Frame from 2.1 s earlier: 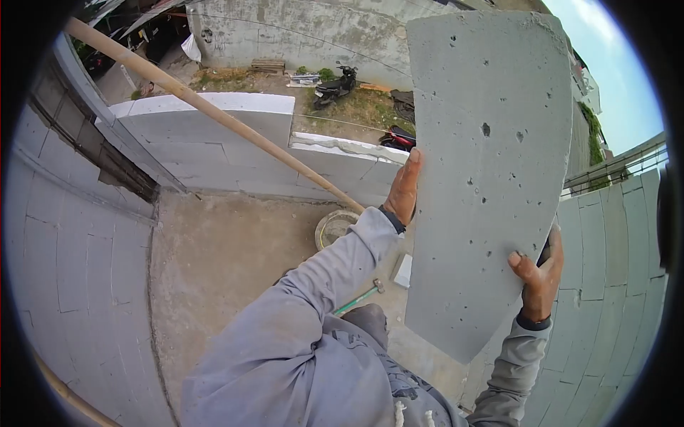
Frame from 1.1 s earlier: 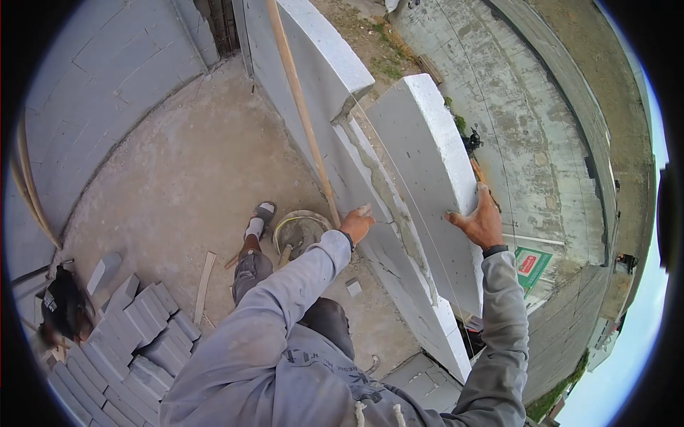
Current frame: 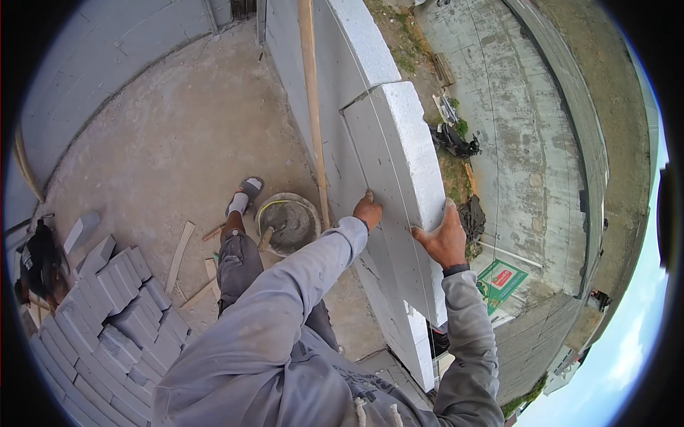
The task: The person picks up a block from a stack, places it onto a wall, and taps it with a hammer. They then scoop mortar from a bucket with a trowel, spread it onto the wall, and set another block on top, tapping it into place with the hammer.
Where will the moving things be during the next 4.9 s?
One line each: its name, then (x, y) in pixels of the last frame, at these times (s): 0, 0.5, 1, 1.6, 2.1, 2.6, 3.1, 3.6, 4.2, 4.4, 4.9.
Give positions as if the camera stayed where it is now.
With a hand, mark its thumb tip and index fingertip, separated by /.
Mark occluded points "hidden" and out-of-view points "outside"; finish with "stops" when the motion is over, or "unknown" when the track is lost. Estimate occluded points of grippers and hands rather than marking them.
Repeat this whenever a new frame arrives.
light gray pitted concrete block: (398, 192) (398, 192) (399, 195) (397, 212) (391, 208) (394, 211) (400, 219) (409, 229) (404, 224) (405, 222) (411, 225)
left hand: (372, 210)/(374, 207) (380, 205)/(367, 194) (374, 204)/(370, 202) (372, 195)/(378, 195) (366, 189)/(363, 182) (373, 192)/(372, 189) (382, 177)/(364, 171) (422, 169)/(398, 155) stops
right hand: (418, 231)/(451, 201) (416, 232)/(449, 202) (452, 248)/(467, 233) (395, 303)/(409, 292) (400, 295)/(406, 284) (400, 292)/(407, 283) (401, 293)/(407, 283) (401, 289)/(410, 282) (401, 289)/(409, 283) (400, 289)/(407, 283) (403, 290)/(415, 281)

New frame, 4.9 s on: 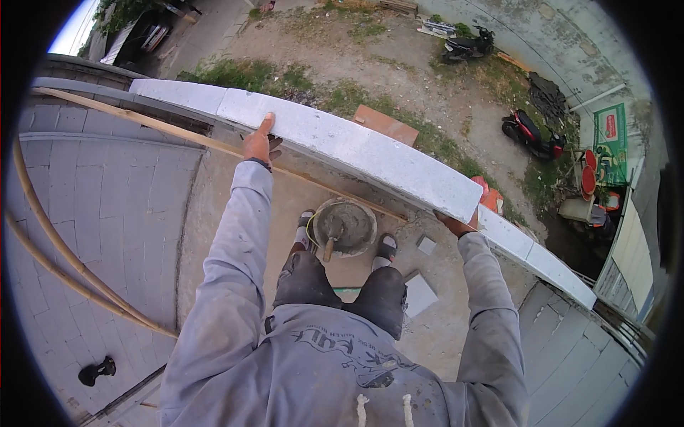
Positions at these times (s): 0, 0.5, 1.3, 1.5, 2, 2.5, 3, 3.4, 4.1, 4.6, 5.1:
green-handled hammer: (347, 288) (347, 288) (347, 288) (360, 291) (384, 309) (468, 266) (449, 301) (424, 179) (355, 147) (376, 150) (404, 274)
left hand: (270, 115)/(273, 125) (251, 117)/(231, 104) (260, 90)/(259, 83) (220, 66)/(215, 62) (262, 102)/(254, 89) (265, 108)/(254, 92) (266, 108)/(256, 91) (264, 109)/(252, 93) (263, 109)/(251, 94) (262, 109)/(250, 95) (250, 107)/(232, 90)
right hand: (436, 209)/(442, 190) (458, 268)/(484, 266) (347, 309)/(348, 312) (357, 288)/(360, 295) (376, 310)/(376, 312) (464, 262)/(462, 264) (441, 297)/(436, 302) (341, 201)/(360, 198) (294, 159)/(314, 160) (311, 161)/(328, 165) (391, 295)/(401, 296)

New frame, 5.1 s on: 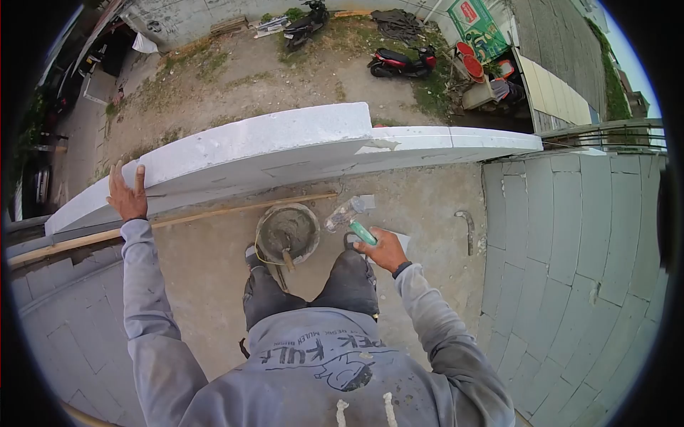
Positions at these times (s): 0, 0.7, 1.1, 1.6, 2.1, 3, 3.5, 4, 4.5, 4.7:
green-handled hammer: (361, 231) (395, 214) (409, 203) stops
wooden-handled mortar trowel: (285, 251) (285, 251) (285, 254) (290, 226) (291, 255) (308, 231) (324, 240) (421, 131) (483, 137) (498, 137)
left hand: (142, 167)/(121, 164) (302, 299)/(293, 302) (341, 306)/(337, 307) (336, 311)/(331, 311) (334, 307)/(332, 308) (356, 301)/(349, 304) (359, 300)/(350, 303) (406, 284)/(396, 289) (402, 286)/(392, 291) (426, 263)/(414, 268)
right hand: (358, 245)/(368, 241) (387, 231)/(387, 224) (277, 257)/(288, 252) (299, 229)/(297, 223) (300, 262)/(301, 257) (330, 240)/(329, 233) (358, 243)/(358, 240) (458, 149)/(456, 141) (510, 160)/(508, 150) (519, 159)/(519, 150)

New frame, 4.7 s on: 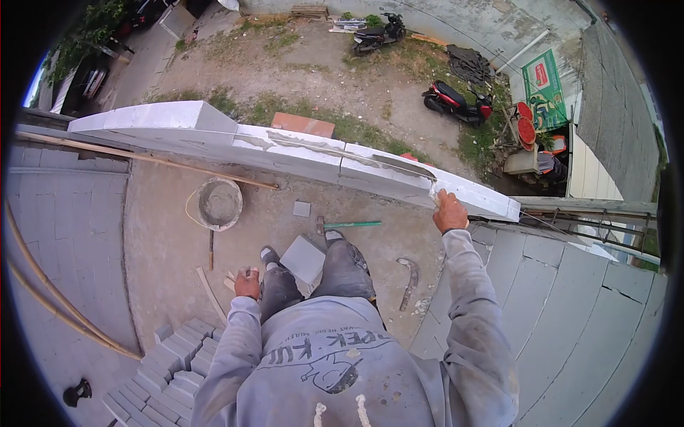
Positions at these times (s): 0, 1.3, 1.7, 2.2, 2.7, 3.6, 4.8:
wooden-handled mortar trowel: (415, 171) (439, 188) (305, 186) (199, 211) (199, 209) (117, 149) (118, 120)
left hand: (253, 269)/(246, 267) (248, 265)/(242, 263) (230, 255)/(227, 253) (189, 306)/(192, 310) (219, 298)/(223, 299) (216, 283)/(220, 285) (180, 257)/(185, 261)
right hand: (440, 210)/(441, 197) (421, 223)/(424, 222) (302, 219)/(305, 220) (228, 220)/(233, 215) (221, 211)/(225, 206) (169, 126)/(172, 114) (123, 83)/(132, 66)

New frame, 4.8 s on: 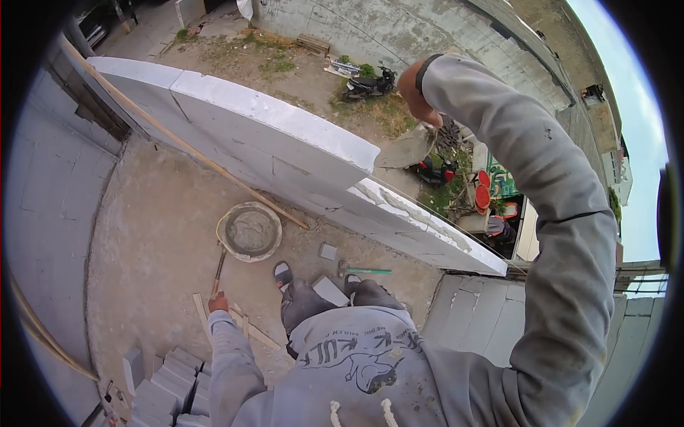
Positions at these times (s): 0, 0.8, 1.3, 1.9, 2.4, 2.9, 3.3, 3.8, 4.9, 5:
wooden-handled mortar trowel: (409, 147) (402, 230) (354, 234) (456, 249) (459, 263) (439, 263) (430, 299) (322, 267) hidden hidden
left hand: (220, 289)/(222, 294) (315, 310)/(307, 309) (254, 335)/(249, 336) (385, 299)/(375, 294) (354, 307)/(344, 306) (369, 317)/(358, 315) (386, 304)/(375, 301) (276, 351)/(269, 354) (341, 418)/(344, 415) outside/(334, 423)
right hand: (442, 121)/(437, 105) (398, 258)/(399, 258) (356, 274)/(356, 270) (448, 278)/(455, 272) (458, 287)/(459, 286) (428, 278)/(427, 278) (430, 321)/(431, 322) (326, 272)/(327, 269) (334, 294)/(335, 292) (320, 322)/(321, 319)

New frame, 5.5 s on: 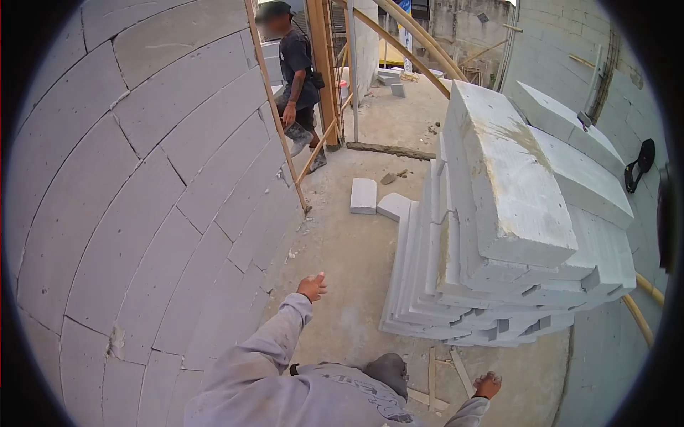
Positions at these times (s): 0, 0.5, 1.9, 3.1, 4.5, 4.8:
light gray concrete block with a brown stain: (502, 176) (500, 169) (451, 125) hidden hidden hidden
left hand: (322, 273)/(323, 279) (423, 146)/(420, 154) (434, 118)/(448, 125) outside outside outside
right hand: (494, 371)/(490, 375) (587, 230)/(584, 227) (461, 203)/(462, 222) unknown

